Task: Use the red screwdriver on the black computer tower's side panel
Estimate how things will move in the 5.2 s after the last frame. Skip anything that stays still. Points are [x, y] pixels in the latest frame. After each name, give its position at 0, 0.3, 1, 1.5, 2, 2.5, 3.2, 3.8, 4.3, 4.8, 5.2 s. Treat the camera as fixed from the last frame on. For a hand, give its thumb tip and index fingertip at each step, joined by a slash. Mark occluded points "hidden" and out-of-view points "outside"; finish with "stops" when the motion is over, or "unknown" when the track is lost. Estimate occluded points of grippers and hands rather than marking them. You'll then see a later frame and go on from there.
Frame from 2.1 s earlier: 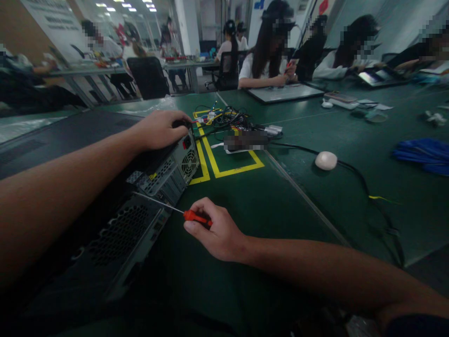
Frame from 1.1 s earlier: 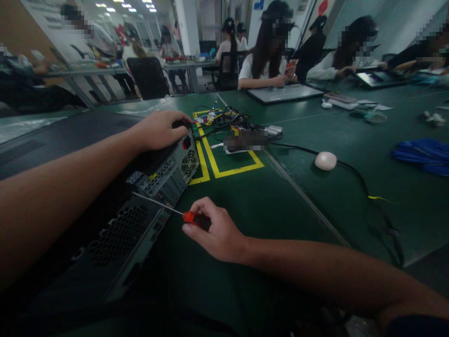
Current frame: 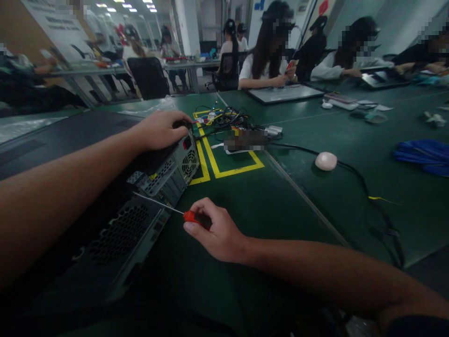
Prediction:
right hand: [173, 231]/[190, 218] [173, 230]/[189, 218] [173, 233]/[185, 217] [171, 233]/[190, 219] [173, 232]/[190, 219] [173, 230]/[190, 219] [180, 221]/[184, 221] [176, 229]/[190, 219] [172, 230]/[189, 218] [181, 220]/[183, 219] [178, 226]/[192, 217]

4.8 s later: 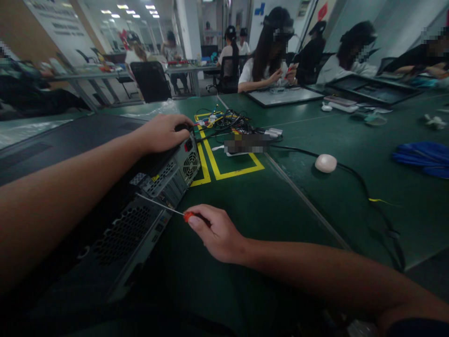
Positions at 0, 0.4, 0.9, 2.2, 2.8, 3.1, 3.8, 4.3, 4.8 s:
left hand: [188, 133]/[194, 127] [189, 132]/[190, 127] [179, 153]/[181, 135] [181, 139]/[178, 126] [189, 132]/[191, 127] stops
right hand: [182, 221]/[184, 221] [180, 227]/[193, 218] [180, 215]/[185, 220] [183, 217]/[185, 222] [184, 223]/[193, 218] stops

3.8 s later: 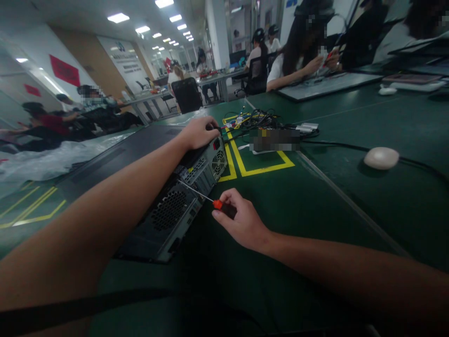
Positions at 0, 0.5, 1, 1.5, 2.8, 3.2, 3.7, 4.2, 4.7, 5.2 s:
right hand: [212, 213]/[219, 206] [212, 210]/[219, 207] [213, 210]/[218, 207] [214, 204]/[215, 210] [217, 209]/[220, 208] stops

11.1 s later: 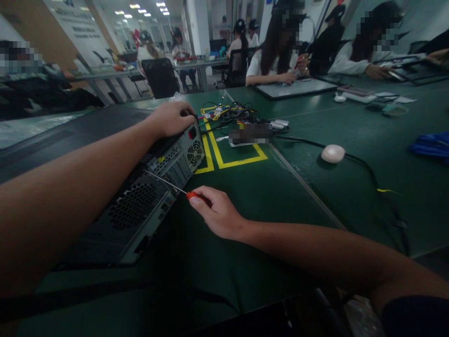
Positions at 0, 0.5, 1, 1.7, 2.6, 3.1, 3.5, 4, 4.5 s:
right hand: [184, 197]/[190, 204] [182, 205]/[193, 197] [179, 204]/[191, 199] [183, 198]/[190, 202] [183, 204]/[192, 198] [180, 202]/[191, 199] [183, 197]/[187, 204] [176, 212]/[194, 199] [178, 208]/[193, 198]

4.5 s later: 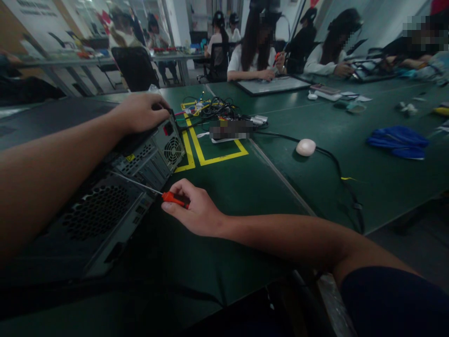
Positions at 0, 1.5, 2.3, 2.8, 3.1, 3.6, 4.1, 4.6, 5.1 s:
left hand: [169, 112]/[167, 110] [179, 124]/[177, 109] [190, 127]/[186, 116] [187, 129]/[182, 117] [188, 129]/[180, 117] [199, 135]/[188, 118] [198, 136]/[189, 120] [188, 132]/[183, 119] [188, 131]/[182, 119]
right hand: [153, 209]/[171, 198] [156, 212]/[170, 196] [162, 207]/[173, 199] [160, 205]/[171, 199] [162, 200]/[169, 202] [162, 207]/[173, 198] [159, 206]/[171, 198] [156, 206]/[171, 200] [162, 200]/[169, 204]

